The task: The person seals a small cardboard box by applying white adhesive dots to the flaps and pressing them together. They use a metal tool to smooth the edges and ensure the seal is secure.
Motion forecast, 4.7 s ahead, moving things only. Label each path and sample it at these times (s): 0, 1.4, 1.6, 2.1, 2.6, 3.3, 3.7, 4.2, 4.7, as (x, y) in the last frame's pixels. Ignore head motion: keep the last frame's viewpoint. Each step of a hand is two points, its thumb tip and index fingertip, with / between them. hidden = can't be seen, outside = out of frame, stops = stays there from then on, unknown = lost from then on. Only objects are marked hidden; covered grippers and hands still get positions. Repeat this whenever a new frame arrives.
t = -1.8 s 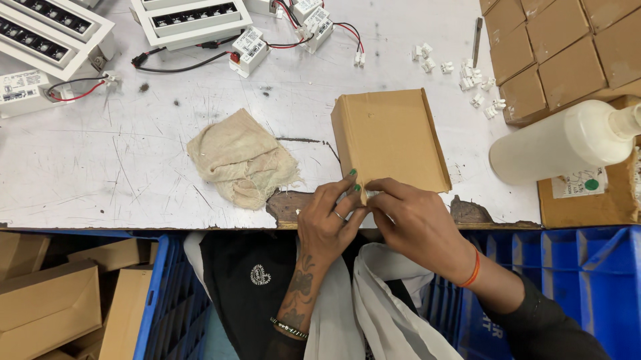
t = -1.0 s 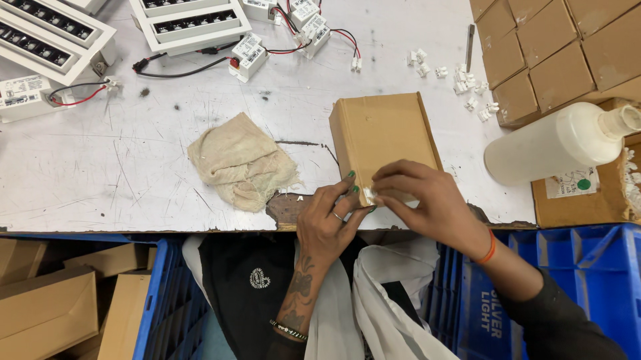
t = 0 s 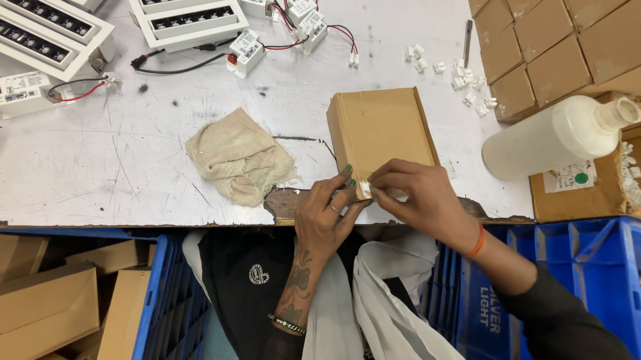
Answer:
right hand: (375, 192)/(374, 188) (381, 198)/(370, 191) (381, 199)/(370, 193) (373, 200)/(369, 187) (385, 204)/(374, 195) (382, 213)/(380, 203) (380, 212)/(373, 201) stops

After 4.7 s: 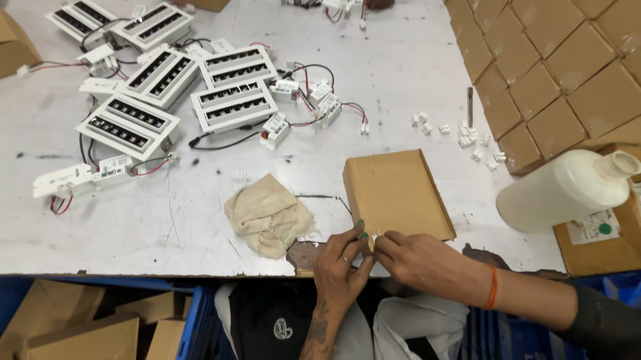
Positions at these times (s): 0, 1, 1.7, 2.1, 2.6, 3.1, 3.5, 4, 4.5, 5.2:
small brown cardboard box: (399, 198) (398, 203) (391, 205) (380, 203) stops
left hand: (369, 253)/(364, 236) (314, 223)/(310, 201) (433, 275)/(357, 233) (387, 252)/(319, 222) (374, 250)/(345, 216) (372, 250)/(346, 215) (371, 251)/(345, 215) (372, 248)/(346, 215) stops
right hand: (397, 266)/(386, 251) (386, 241)/(388, 231) (382, 209)/(377, 218) (365, 205)/(357, 212) (369, 241)/(362, 237) (374, 249)/(363, 235) (367, 242)/(364, 237) (365, 243)/(363, 230) (372, 238)/(364, 231) (374, 224)/(369, 222)

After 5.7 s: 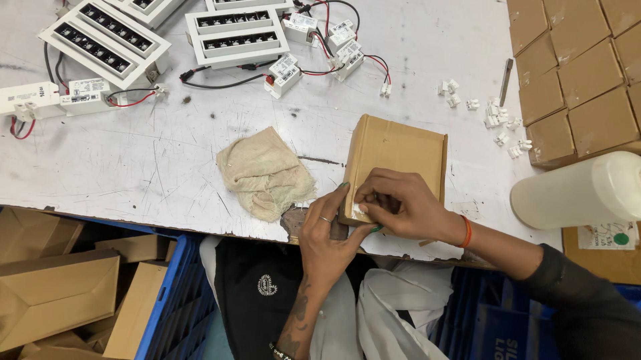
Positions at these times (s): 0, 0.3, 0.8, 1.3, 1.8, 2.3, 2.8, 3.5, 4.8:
left hand: (374, 226)/(345, 185) (372, 224)/(347, 186) (367, 224)/(347, 186) (368, 219)/(362, 190) (376, 218)/(366, 188) (384, 217)/(365, 190) (378, 217)/(367, 188) (389, 218)/(365, 188) (386, 217)/(366, 192)
right hand: (363, 206)/(360, 201) (361, 216)/(360, 206) (364, 213)/(361, 207) (377, 227)/(380, 223) (384, 214)/(386, 205) (386, 221)/(384, 215) (385, 227)/(385, 213) (386, 213)/(383, 208) (395, 223)/(379, 212)

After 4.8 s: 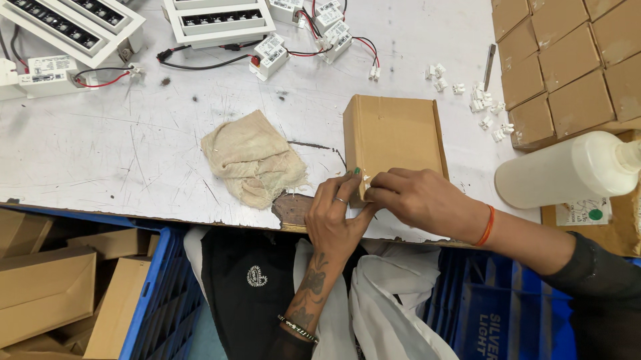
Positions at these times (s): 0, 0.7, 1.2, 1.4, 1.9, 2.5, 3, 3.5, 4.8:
right hand: (387, 206)/(372, 196) (379, 207)/(375, 199) (375, 196)/(376, 187) (383, 165)/(387, 160) (375, 195)/(374, 188) (374, 186)/(371, 177) (375, 192)/(373, 185) (380, 191)/(374, 183) (398, 175)/(401, 169)

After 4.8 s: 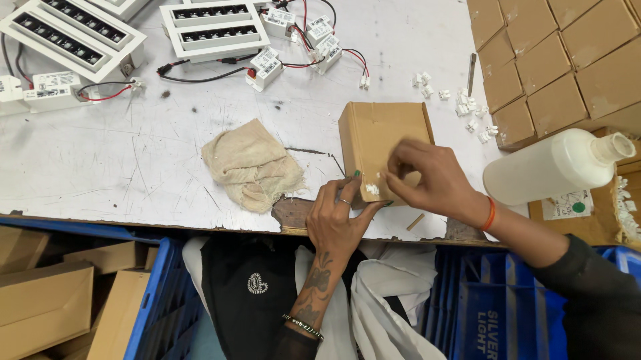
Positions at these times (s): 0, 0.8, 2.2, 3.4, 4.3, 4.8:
left hand: (380, 203)/(358, 179) (378, 202)/(356, 180) (377, 201)/(360, 177) (348, 165)/(337, 136) (356, 154)/(344, 120) (336, 169)/(321, 140)
right hand: (392, 176)/(394, 170) (375, 192)/(377, 189) (373, 199)/(373, 190) (379, 205)/(365, 180) (407, 218)/(391, 205) (395, 217)/(388, 210)

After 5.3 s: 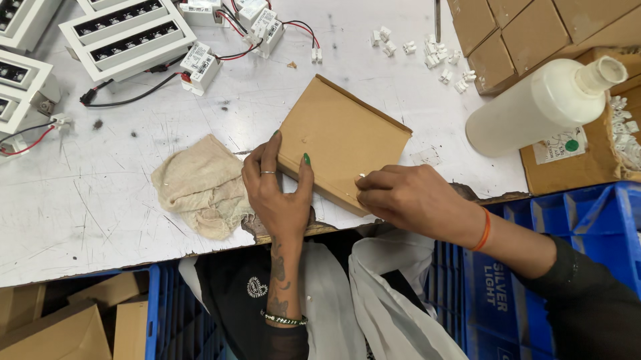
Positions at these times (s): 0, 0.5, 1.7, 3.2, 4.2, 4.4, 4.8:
right hand: (370, 207)/(370, 201) (374, 202)/(368, 195) (386, 176)/(385, 177) (367, 193)/(367, 190) (373, 189)/(368, 186) (373, 190)/(367, 190) (372, 190)/(376, 187)

